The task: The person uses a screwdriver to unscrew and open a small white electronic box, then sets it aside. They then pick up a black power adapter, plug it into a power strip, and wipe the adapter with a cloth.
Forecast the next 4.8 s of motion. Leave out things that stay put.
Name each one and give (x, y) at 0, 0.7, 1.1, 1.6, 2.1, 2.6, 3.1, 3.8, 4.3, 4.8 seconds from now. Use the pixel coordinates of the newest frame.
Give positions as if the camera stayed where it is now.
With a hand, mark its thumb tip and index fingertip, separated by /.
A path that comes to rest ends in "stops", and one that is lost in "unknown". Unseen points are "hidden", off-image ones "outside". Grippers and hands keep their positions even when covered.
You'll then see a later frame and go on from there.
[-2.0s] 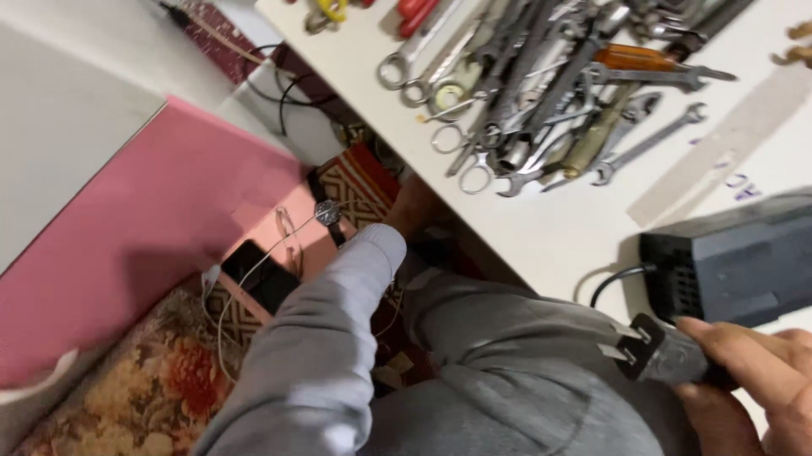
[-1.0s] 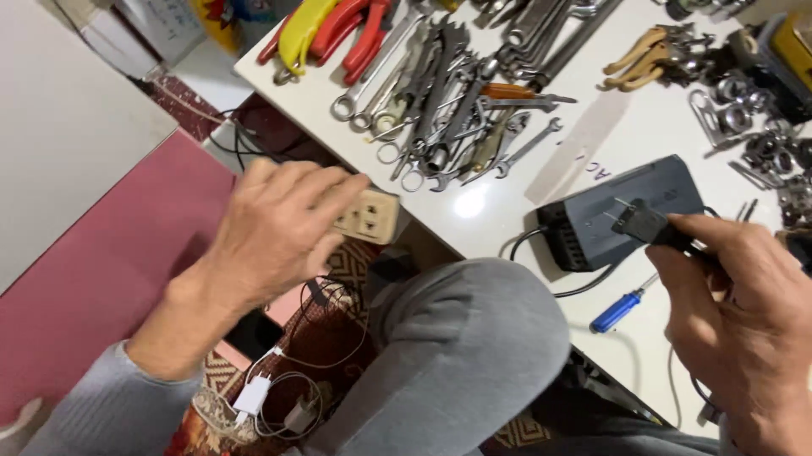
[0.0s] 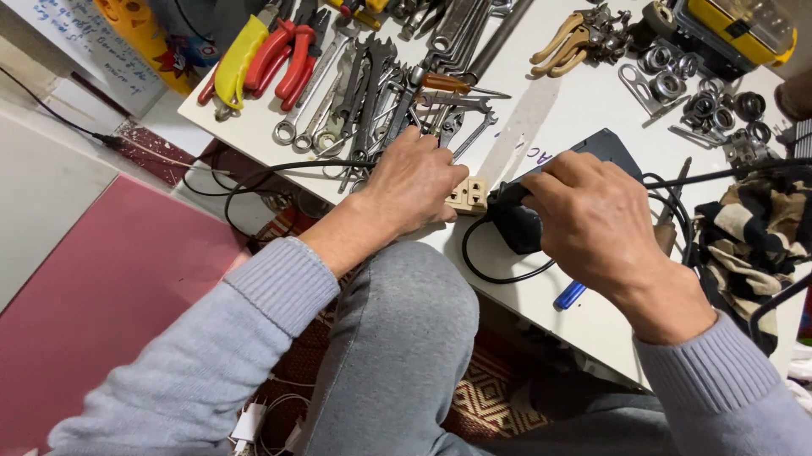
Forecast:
black two-pin plug with cord: (510, 195) (497, 184) (487, 183) hidden hidden hidden (478, 179) stops
left hand: (453, 218)/(445, 184) (444, 208)/(447, 176) (440, 200)/(446, 176) (434, 175)/(432, 179) (430, 175)/(435, 175) (436, 185)/(444, 177) (463, 216)/(456, 168) (453, 220)/(446, 171) (451, 215)/(449, 166) (448, 213)/(451, 167)
right hand: (526, 198)/(530, 185) (505, 178)/(513, 181) (495, 174)/(502, 181) (458, 172)/(458, 181) (446, 162)/(447, 171) (474, 205)/(470, 193) (512, 309)/(505, 289) (544, 296)/(557, 240) (541, 300)/(558, 235) (533, 296)/(550, 233)

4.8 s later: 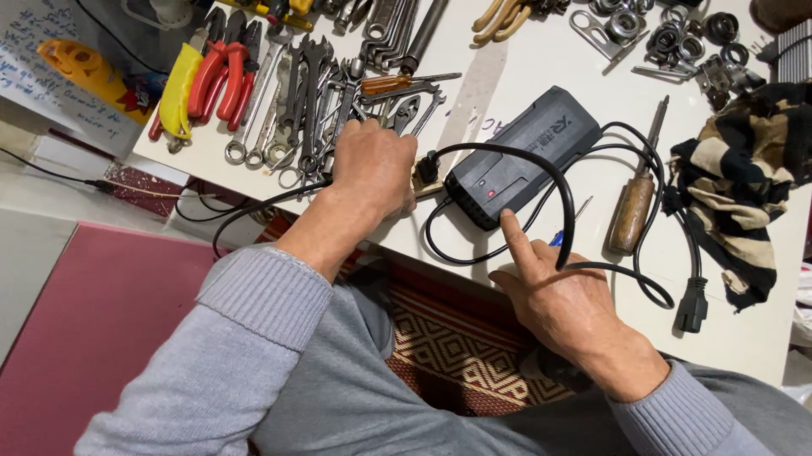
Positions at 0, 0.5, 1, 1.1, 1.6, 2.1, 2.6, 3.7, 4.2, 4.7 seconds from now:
beige power strip: (420, 184) (420, 183) (419, 179) (418, 179) (418, 179) (414, 179) (409, 177) stops
black power adapter: (523, 157) (523, 157) (523, 157) (523, 157) (523, 157) (523, 157) (523, 157) (541, 152) (542, 158) (544, 149)
left hand: (409, 206)/(402, 160) (415, 202)/(403, 156) (414, 203)/(402, 153) (414, 203)/(402, 154) (412, 201)/(401, 155) (418, 201)/(400, 161) (423, 200)/(398, 158) (490, 208)/(471, 166) (490, 215)/(470, 174) (497, 206)/(476, 161)
right hand: (495, 278)/(503, 212) (493, 279)/(503, 213) (490, 284)/(498, 211) (489, 282)/(497, 211) (492, 267)/(495, 208) (514, 273)/(513, 216) (516, 283)/(511, 225) (502, 283)/(512, 226) (497, 270)/(515, 216) (507, 279)/(512, 223)

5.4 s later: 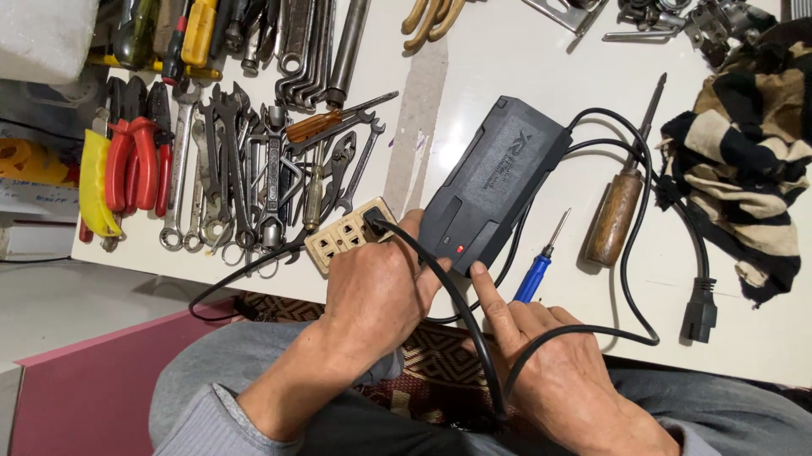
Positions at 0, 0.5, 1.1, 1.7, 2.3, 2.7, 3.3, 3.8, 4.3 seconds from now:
beige power strip: (349, 236) (349, 236) (349, 236) (349, 236) (349, 236) (349, 236) (366, 233) (367, 226) (367, 220)
black power adapter: (492, 185) (494, 186) (495, 186) (494, 187) (494, 184) (476, 192) stops
black two-pin plug with cord: (376, 222) (376, 222) (376, 222) (376, 222) (376, 222) (376, 222) (376, 222) (364, 217) (398, 196)
left hand: (446, 262)/(423, 218) (447, 264)/(418, 213) (447, 264)/(418, 213) (447, 265)/(418, 211) (445, 269)/(417, 208) (420, 317)/(406, 316) (361, 247)/(342, 217) (348, 231)/(346, 220) (353, 235)/(347, 223)
right hand: (473, 341)/(479, 271) (470, 343)/(479, 272) (468, 345)/(478, 273) (474, 340)/(479, 272) (466, 345)/(473, 272) (460, 344)/(467, 276) (367, 275)/(384, 228) (334, 229)/(359, 223) (354, 211)/(376, 219)

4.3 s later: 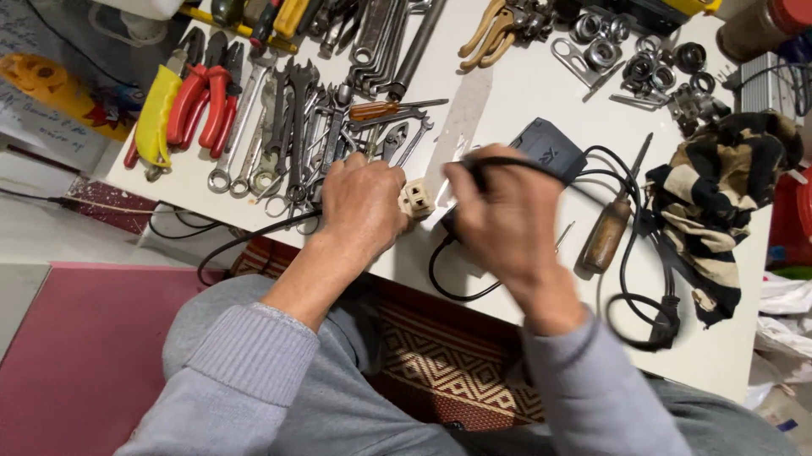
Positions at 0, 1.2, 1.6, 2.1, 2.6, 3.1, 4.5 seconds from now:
beige power strip: (411, 200) (403, 215) (396, 207) (387, 197) (407, 203) stops
black two-pin plug with cord: (469, 170) (399, 202) (412, 194) (400, 198) (407, 200) stops
left hand: (397, 211)/(395, 198) (376, 206)/(381, 190) (381, 201)/(378, 190) (366, 205)/(378, 183) (400, 226)/(386, 187) (401, 235)/(386, 191) (403, 230)/(393, 192)
right hand: (445, 168)/(460, 178) (397, 185)/(407, 194) (394, 193)/(407, 194) (391, 197)/(404, 201) (400, 251)/(414, 215) (448, 377)/(455, 365) (453, 386)/(439, 351)

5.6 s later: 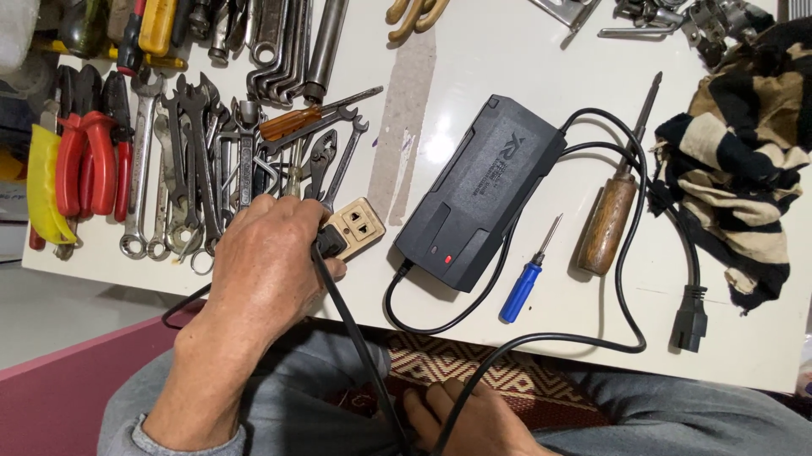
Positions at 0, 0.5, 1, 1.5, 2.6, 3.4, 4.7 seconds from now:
black two-pin plug with cord: (330, 241) (330, 241) (330, 241) (338, 231) (553, 132) (732, 145) (660, 177)
left hand: (338, 273)/(313, 232) (330, 258)/(313, 236) (344, 262)/(313, 227) (323, 253)/(316, 233) (347, 259)/(310, 221) (471, 289)/(425, 222) (491, 302)/(438, 203)
right hand: (423, 427)/(409, 392) (399, 405)/(406, 396) (337, 320)/(337, 275) (303, 248)/(319, 232) (558, 129)/(570, 148) (760, 141)/(758, 159) outside

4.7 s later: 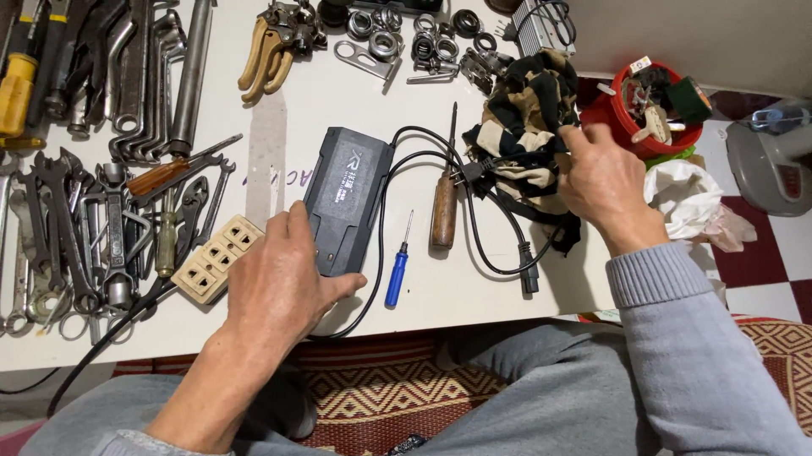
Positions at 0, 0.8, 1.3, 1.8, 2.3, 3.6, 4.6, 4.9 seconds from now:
black power adapter: (344, 199) (348, 203) (348, 202) (346, 205) (339, 194) (334, 216) (337, 206) (341, 202)
black and beige striped cloth: (527, 158) (521, 150) (586, 72) (419, 162) (365, 184) (357, 156) (358, 188) (369, 172)
left hand: (365, 287)/(298, 213) (371, 289)/(307, 216) (366, 286)/(305, 222) (364, 285)/(309, 236) (352, 292)/(304, 224) (347, 289)/(297, 225) (380, 283)/(298, 205) (383, 273)/(296, 199)
right hand: (559, 158)/(565, 130) (532, 132)/(546, 137) (685, 46)/(686, 58) (479, 137)/(491, 142) (334, 220)/(332, 211) (349, 148)/(356, 139) (357, 183)/(354, 171) (353, 191)/(372, 151)

